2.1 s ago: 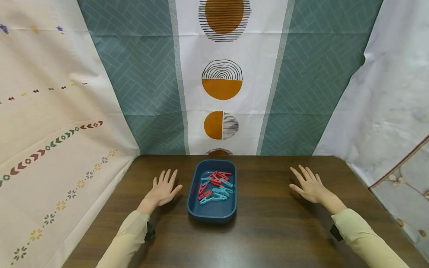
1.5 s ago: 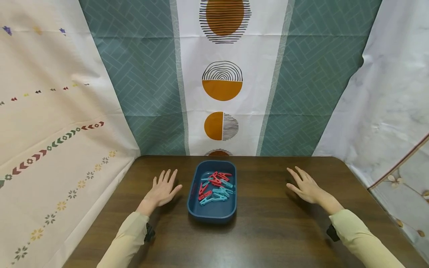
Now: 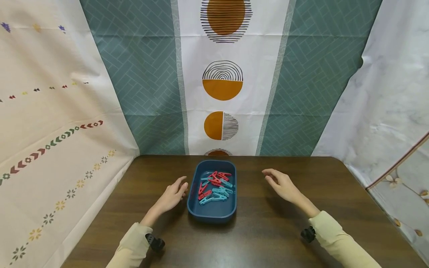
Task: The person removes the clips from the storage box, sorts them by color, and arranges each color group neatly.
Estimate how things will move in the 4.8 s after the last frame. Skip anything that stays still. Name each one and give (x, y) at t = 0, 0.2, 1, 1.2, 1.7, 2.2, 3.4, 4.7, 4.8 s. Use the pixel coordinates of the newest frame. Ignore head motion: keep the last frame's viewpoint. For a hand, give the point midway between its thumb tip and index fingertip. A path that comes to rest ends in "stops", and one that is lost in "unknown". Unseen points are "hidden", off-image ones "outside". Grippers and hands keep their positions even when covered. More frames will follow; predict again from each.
red plastic clip: (205, 194) (205, 194) (205, 194) (205, 194) (205, 194) (205, 194) (205, 194) (212, 183) (213, 180)
left hand: (186, 181) (186, 183) (190, 195) stops
right hand: (263, 175) (260, 175) (241, 178) (238, 178) (229, 180) (223, 184) (207, 193) (211, 185) (213, 184)

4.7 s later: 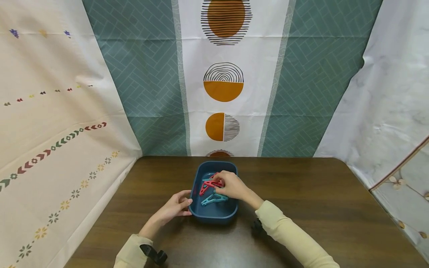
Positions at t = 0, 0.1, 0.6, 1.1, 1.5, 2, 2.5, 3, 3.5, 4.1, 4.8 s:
red plastic clip: (213, 184) (214, 181) (224, 174) (238, 168) (249, 168) (255, 173) (258, 177) (257, 178) hidden hidden (258, 180)
right hand: (212, 186) (214, 184) (223, 177) (236, 172) (246, 171) (254, 176) (256, 182) (256, 184) (252, 172) (239, 167) (224, 171)

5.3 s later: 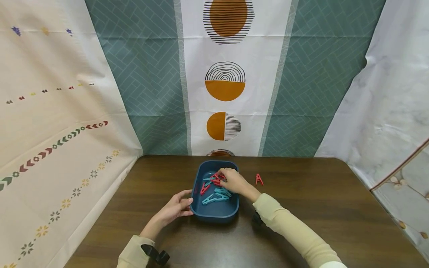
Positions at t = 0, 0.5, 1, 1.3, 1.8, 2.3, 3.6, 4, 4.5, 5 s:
red plastic clip: (217, 176) (217, 176) (214, 178) (214, 178) (216, 180) (216, 180) (223, 173) (230, 171) (236, 171) (248, 170)
right hand: (216, 178) (212, 180) (210, 180) (209, 181) (214, 179) (217, 182) (222, 176) (229, 175) (236, 176) (247, 174)

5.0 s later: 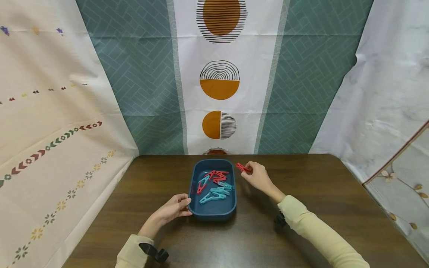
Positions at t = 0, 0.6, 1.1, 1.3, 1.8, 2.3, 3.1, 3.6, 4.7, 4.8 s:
red plastic clip: (243, 168) (254, 170) (261, 172) (262, 174) stops
right hand: (243, 172) (253, 175) (261, 178) (262, 180) (262, 180) (265, 177) (249, 168) (239, 169) (220, 179) (220, 179)

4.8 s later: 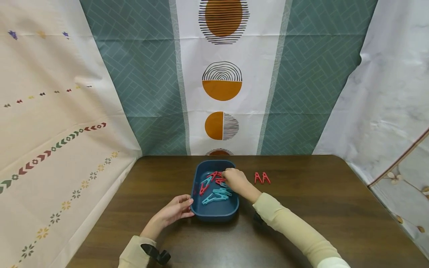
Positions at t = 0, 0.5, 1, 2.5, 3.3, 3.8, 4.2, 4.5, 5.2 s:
red plastic clip: (220, 180) (220, 180) (218, 184) (218, 186) (214, 178) (236, 169) (258, 168) (267, 169) (274, 174)
right hand: (222, 180) (220, 183) (219, 187) (215, 186) (215, 181) (234, 173) (255, 172) (264, 174) (273, 179)

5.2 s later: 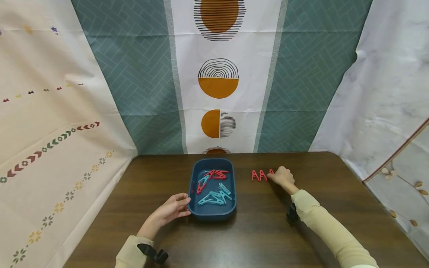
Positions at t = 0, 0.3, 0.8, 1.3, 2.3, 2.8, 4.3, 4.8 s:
red plastic clip: (200, 188) (200, 188) (200, 188) (200, 188) (200, 188) (199, 188) (209, 182) (223, 176)
right hand: (270, 177) (272, 175) (260, 167) (234, 181) (204, 184) (199, 186) (210, 185) (224, 179)

